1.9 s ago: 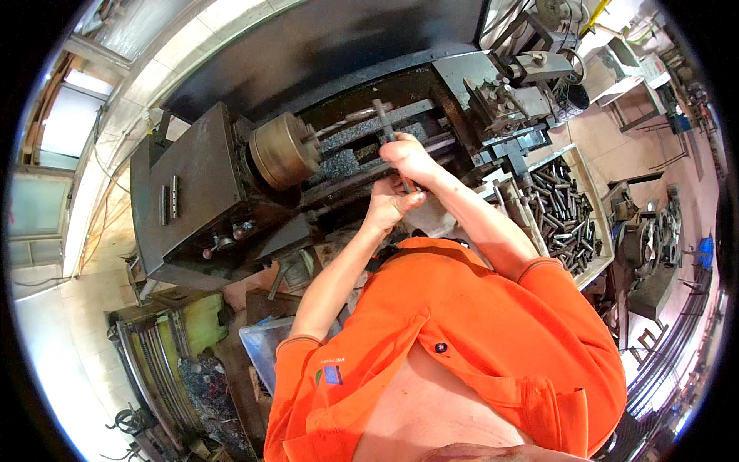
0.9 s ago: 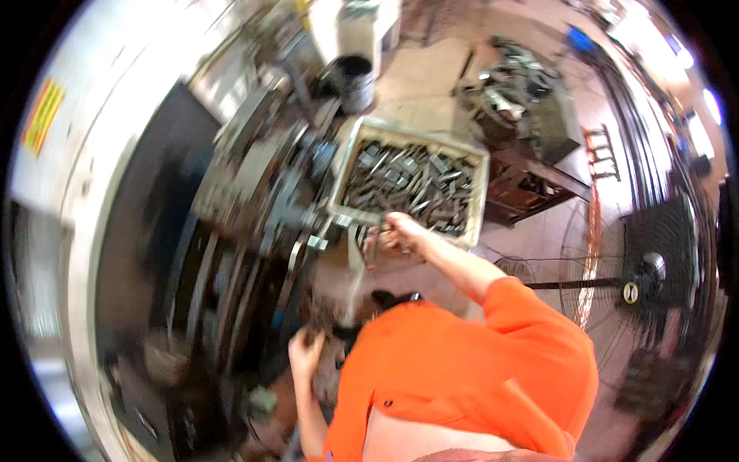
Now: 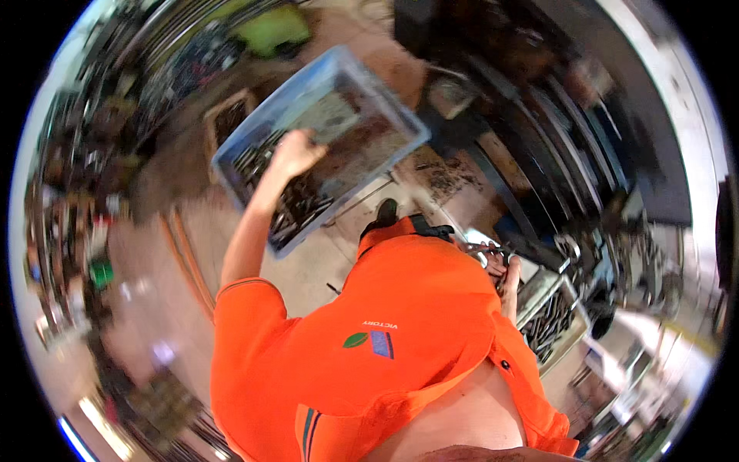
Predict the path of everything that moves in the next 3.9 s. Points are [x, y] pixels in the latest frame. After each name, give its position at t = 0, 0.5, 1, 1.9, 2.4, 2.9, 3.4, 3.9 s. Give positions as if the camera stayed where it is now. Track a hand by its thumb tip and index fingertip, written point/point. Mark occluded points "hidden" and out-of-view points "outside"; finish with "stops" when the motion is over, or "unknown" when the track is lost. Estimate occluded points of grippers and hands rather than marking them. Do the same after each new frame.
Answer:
long metal pliers: [494, 254] [476, 224] [486, 224] [490, 206] [533, 222] [590, 186] [605, 173] [591, 143]
short metal tube: hidden hidden [273, 205] [489, 171] [552, 197] [605, 164] [617, 150] [598, 118]
left hand: [325, 151]/[316, 141] [282, 191]/[271, 194] [282, 188]/[280, 196] [484, 159]/[477, 168] [500, 238]/[503, 223] [566, 219]/[568, 205] [594, 205]/[587, 200] [581, 181]/[571, 177]
right hand: [509, 254]/[494, 248] [492, 217]/[475, 218] [492, 219]/[485, 222] [475, 222]/[480, 220] [523, 221]/[522, 215] [583, 182]/[583, 180] [596, 169]/[595, 168] [579, 143]/[579, 146]

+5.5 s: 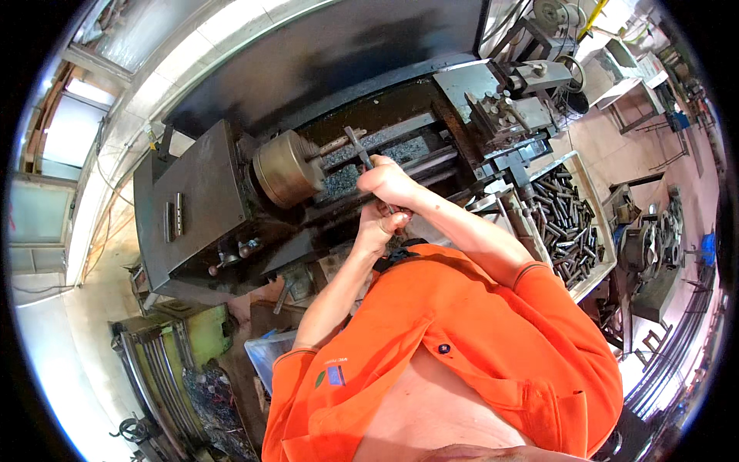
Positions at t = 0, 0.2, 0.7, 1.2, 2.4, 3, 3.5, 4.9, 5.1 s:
long metal pliers: [367, 163] [384, 159] [371, 162] [370, 163] [508, 280] [527, 236] [483, 260] [387, 328] [387, 340]
short metal tube: [342, 142] [359, 133] [347, 138] [344, 141] hidden hidden hidden hidden hidden
short metal tube: hidden hidden hidden hidden hidden hidden hidden [313, 379] [341, 358]
left hand: [408, 215]/[405, 210] [414, 212]/[411, 208] [408, 212]/[405, 209] [413, 214]/[406, 210] [476, 280]/[479, 259] [438, 290]/[427, 280] [350, 353]/[342, 344] [322, 388]/[324, 385] [349, 369]/[341, 365]
right hand: [366, 180]/[368, 175] [374, 175]/[376, 174] [365, 177]/[371, 175] [370, 177]/[373, 174] [512, 275]/[503, 274] [535, 225]/[526, 229] [499, 252]/[489, 264] [398, 336]/[387, 334] [405, 354]/[395, 347]

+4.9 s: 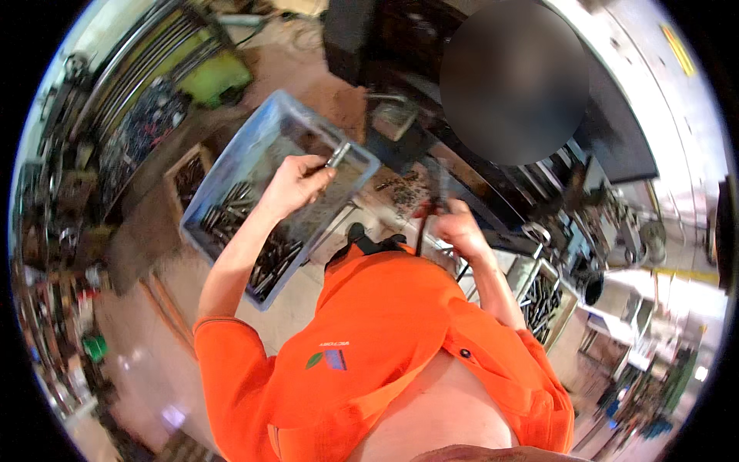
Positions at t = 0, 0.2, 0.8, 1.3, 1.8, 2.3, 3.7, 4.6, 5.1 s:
long metal pliers: [434, 206] [429, 211] [457, 224] [462, 224] [518, 215] [549, 175] [549, 141] [539, 130] [539, 127]
short metal tube: [335, 159] [399, 171] [447, 188] [460, 188] [526, 183] [557, 149] [555, 119] [544, 107] [545, 105]
left hand: [331, 175]/[328, 178] [394, 186]/[384, 177] [445, 199]/[439, 195] [459, 194]/[451, 196] [489, 208]/[485, 201] [535, 219]/[532, 205] [532, 182]/[527, 174] [526, 176]/[523, 171] [529, 173]/[521, 172]
right hand: [435, 220]/[424, 210] [429, 236]/[420, 225] [449, 242]/[452, 236] [452, 239]/[453, 234] [509, 218]/[508, 211] [542, 174]/[540, 171] [537, 139]/[534, 142] [529, 133]/[529, 137] [532, 129]/[528, 133]

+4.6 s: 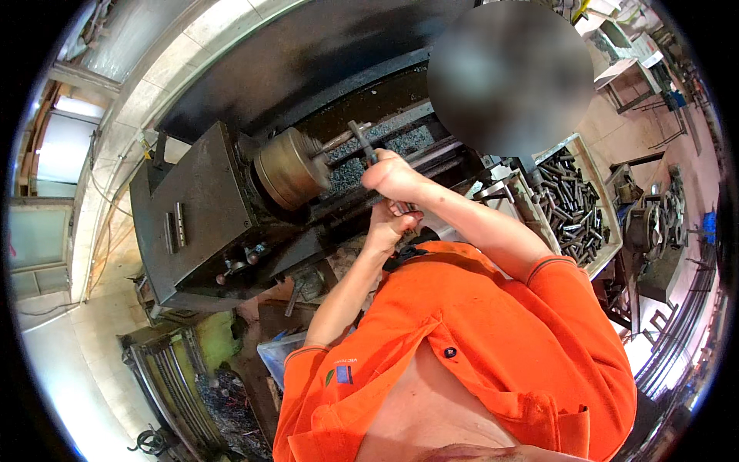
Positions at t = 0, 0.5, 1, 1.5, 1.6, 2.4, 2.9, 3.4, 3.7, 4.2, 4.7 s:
long metal pliers: [372, 158] [367, 158] [374, 155] [382, 151] [393, 146] [536, 255] [532, 206] [480, 259] [454, 274] [451, 284] [434, 289]
short metal tube: [345, 136] [343, 137] [341, 139] [350, 132] [364, 125] [561, 220] hidden hidden hidden hidden hidden
short metal tube: hidden hidden hidden hidden hidden hidden hidden hidden hidden [336, 403] [325, 417]
left hand: [418, 214]/[412, 206] [416, 209]/[412, 204] [425, 205]/[419, 202] [430, 204]/[422, 197] [438, 202]/[430, 195] [499, 287]/[500, 250] [456, 294]/[443, 282] [406, 338]/[390, 330] [341, 414]/[335, 414] [337, 412]/[337, 409] [321, 424]/[319, 422]
right hand: [372, 177]/[377, 172] [368, 172]/[372, 168] [373, 169]/[375, 166] [380, 164]/[381, 162] [390, 159]/[391, 158] [533, 254]/[524, 248] [545, 194]/[530, 194] [490, 247]/[476, 261] [456, 263]/[445, 276] [452, 272]/[442, 284] [433, 285]/[427, 294]

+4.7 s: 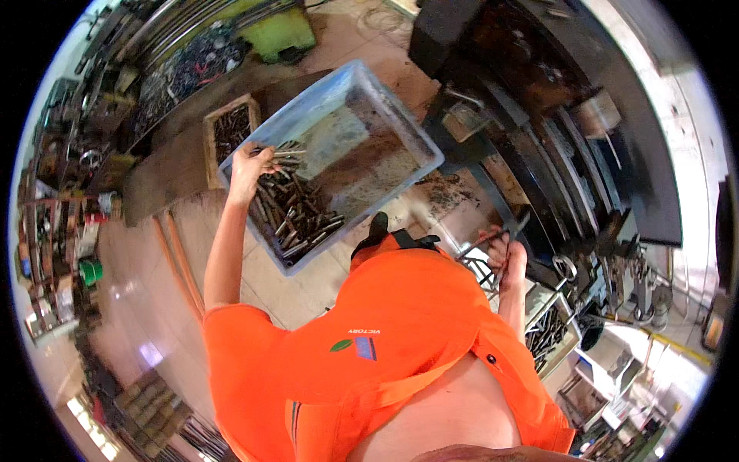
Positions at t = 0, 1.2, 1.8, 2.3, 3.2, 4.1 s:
long metal pliers: [503, 239] [498, 238] [567, 229] [600, 204] [594, 167] [599, 182]
short metal tube: [284, 154] [508, 205] [587, 208] [614, 186] [604, 148] [610, 164]
left hand: [272, 150]/[272, 148] [509, 197]/[501, 198] [531, 262]/[540, 245] [584, 238]/[580, 229] [580, 207]/[570, 200] [581, 216]/[574, 210]
right hand: [507, 237]/[496, 233] [483, 248]/[488, 249] [560, 224]/[562, 221] [592, 202]/[592, 199] [587, 168]/[586, 172] [591, 179]/[591, 181]

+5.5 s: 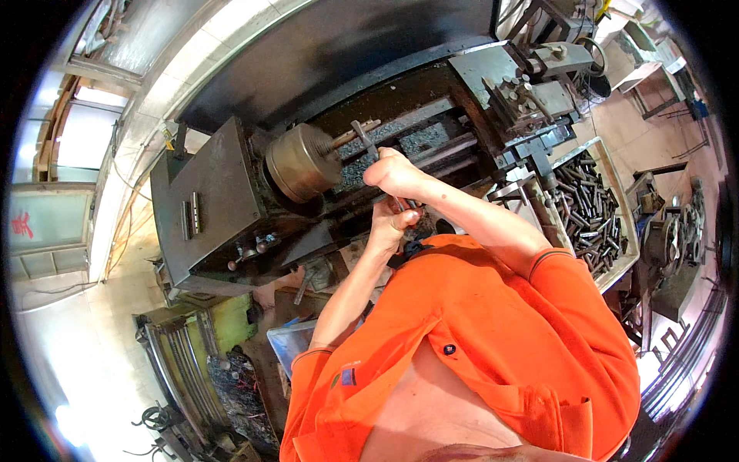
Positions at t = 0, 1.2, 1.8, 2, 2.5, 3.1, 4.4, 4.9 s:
long metal pliers: [374, 157] [410, 141] [544, 259] [557, 226] [543, 217] [446, 283] [397, 335] [405, 335]
short metal tube: [357, 133] [392, 115] [574, 237] [576, 216] hidden hidden hidden hidden
short metal tube: hidden hidden hidden hidden hidden hidden [328, 380] [361, 335]
left hand: [418, 209]/[416, 202] [444, 205]/[432, 201] [509, 284]/[510, 252] [492, 273]/[486, 257] [456, 303]/[444, 290] [340, 411]/[333, 409] [330, 394]/[326, 391] [351, 354]/[356, 344]
right hand: [370, 175]/[379, 176] [403, 157]/[409, 157] [543, 252]/[537, 244] [561, 222]/[553, 219] [554, 214]/[534, 215] [454, 276]/[433, 276] [406, 339]/[394, 337] [421, 351]/[411, 342]

